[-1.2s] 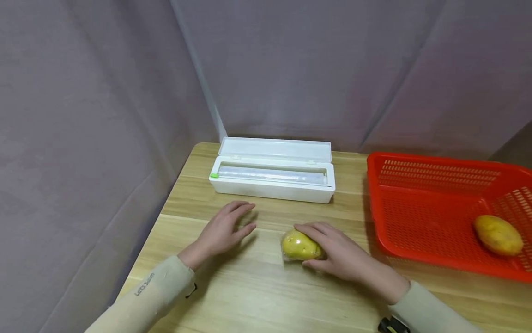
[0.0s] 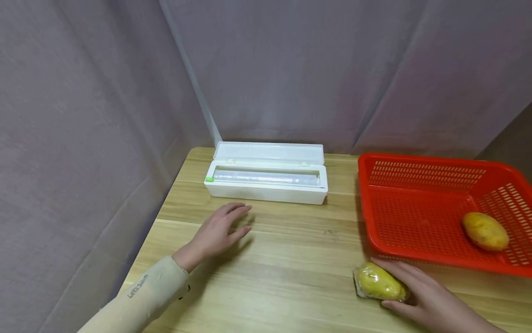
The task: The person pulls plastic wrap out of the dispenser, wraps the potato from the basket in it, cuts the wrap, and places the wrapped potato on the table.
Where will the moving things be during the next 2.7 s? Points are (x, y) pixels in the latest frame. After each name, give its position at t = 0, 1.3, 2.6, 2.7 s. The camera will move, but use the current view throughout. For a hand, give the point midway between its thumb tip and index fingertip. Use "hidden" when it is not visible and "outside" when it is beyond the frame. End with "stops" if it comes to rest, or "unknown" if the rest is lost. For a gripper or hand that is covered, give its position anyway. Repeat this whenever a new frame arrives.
left hand: (260, 217) (247, 190) (242, 179) (241, 180)
right hand: (380, 280) (375, 259) (305, 185) (305, 185)

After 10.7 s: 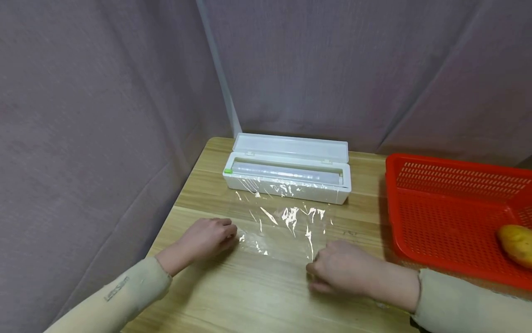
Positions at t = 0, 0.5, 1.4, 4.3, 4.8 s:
left hand: (240, 237) (250, 233) stops
right hand: (320, 283) (320, 272) (322, 266) unknown

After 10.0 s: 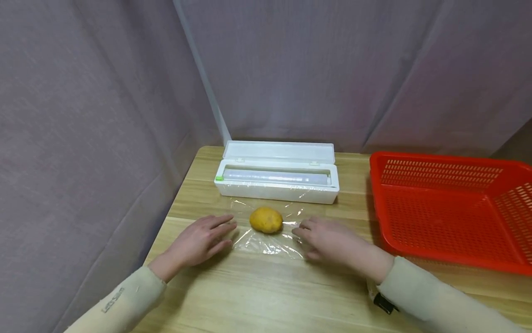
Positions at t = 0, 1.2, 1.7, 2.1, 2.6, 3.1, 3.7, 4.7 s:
clear plastic wrap sheet: (273, 231) (271, 231) (270, 229) (270, 228) (270, 221) (269, 214) stops
left hand: (242, 233) (233, 252) (235, 248) (236, 244) (232, 235) (229, 228) (235, 220) (235, 214)
right hand: (307, 240) (317, 250) (317, 248) (317, 242) (318, 236) (324, 232) (315, 233) (308, 229)

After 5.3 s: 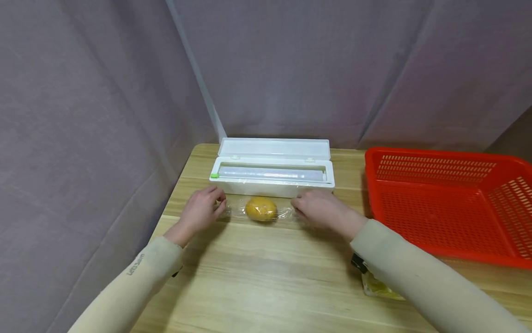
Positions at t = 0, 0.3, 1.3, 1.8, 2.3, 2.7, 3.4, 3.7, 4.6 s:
left hand: (234, 201) (248, 201) (269, 206) (269, 204) (267, 200) (266, 197) (264, 207) (265, 204) (270, 202)
right hand: (308, 210) (308, 207) (303, 204) (280, 221) (278, 213) (275, 207) stops

